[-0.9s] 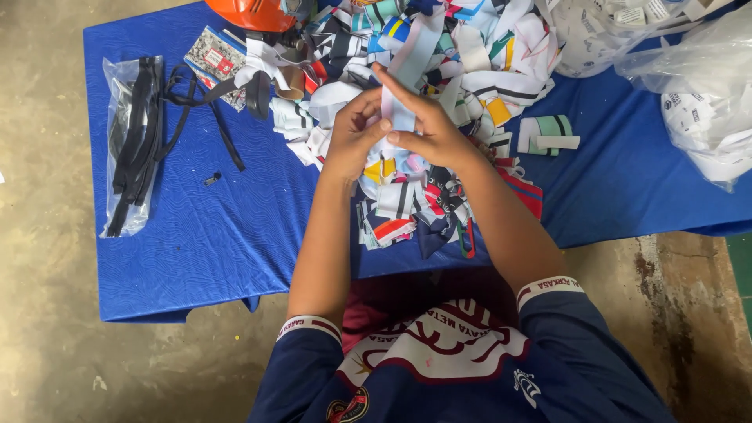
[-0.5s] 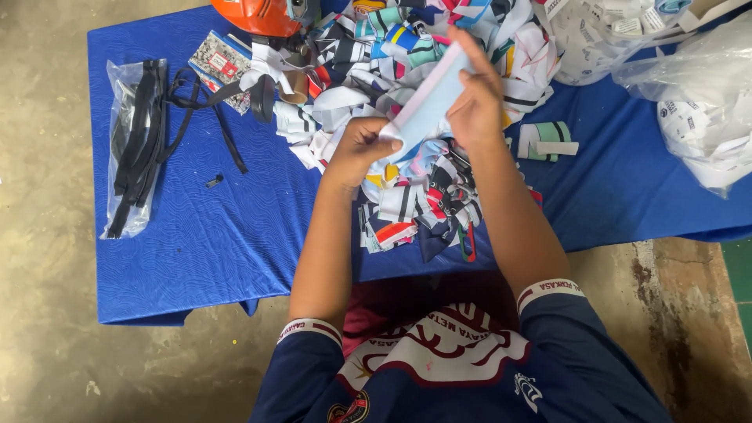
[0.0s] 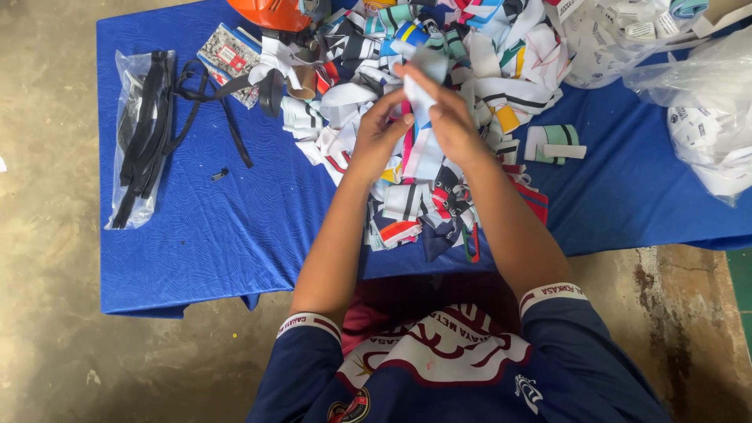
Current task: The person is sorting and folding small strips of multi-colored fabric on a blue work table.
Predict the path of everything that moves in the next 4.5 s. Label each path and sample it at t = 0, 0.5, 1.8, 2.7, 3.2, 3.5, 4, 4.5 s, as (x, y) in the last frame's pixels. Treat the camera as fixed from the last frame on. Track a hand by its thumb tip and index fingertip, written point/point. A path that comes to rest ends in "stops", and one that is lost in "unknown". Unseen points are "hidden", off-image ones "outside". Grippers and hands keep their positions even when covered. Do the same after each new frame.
white, blue and pink fabric strip: (423, 103) (435, 95) (415, 114) (409, 119) (402, 131) (407, 130) (406, 98) (397, 110)
left hand: (414, 116)/(415, 89) (400, 119)/(408, 107) (398, 118)/(397, 86) (394, 130)/(390, 82) (384, 124)/(385, 84) (375, 109)/(375, 79) (404, 120)/(394, 88) (401, 127)/(391, 84)
right hand: (431, 108)/(407, 68) (465, 75)/(471, 38) (425, 97)/(449, 61) (399, 124)/(391, 101) (398, 132)/(389, 101) (404, 120)/(395, 101) (411, 116)/(417, 75) (405, 127)/(404, 80)

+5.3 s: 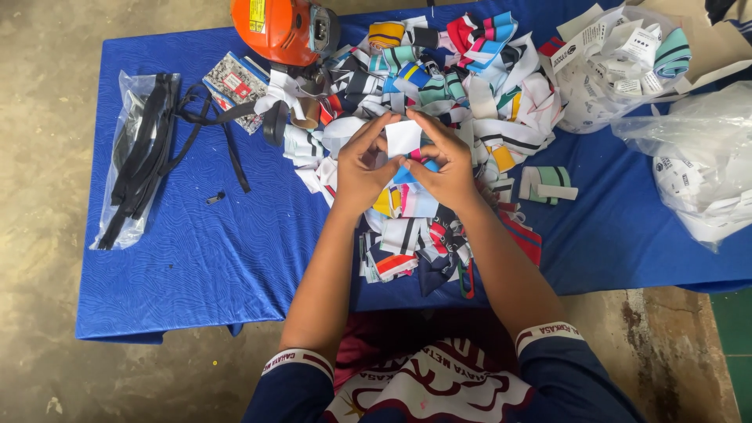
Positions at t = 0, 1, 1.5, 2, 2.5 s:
white, blue and pink fabric strip: (405, 145) (410, 155) (433, 152) (434, 169) (390, 180)
left hand: (404, 158)/(391, 112) (395, 140)/(379, 109) (429, 169)/(403, 113) (434, 188)/(434, 126) (398, 154)/(400, 145)
right hand: (406, 159)/(415, 114) (404, 162)/(413, 116) (439, 152)/(434, 124) (467, 167)/(429, 143) (413, 149)/(415, 129)

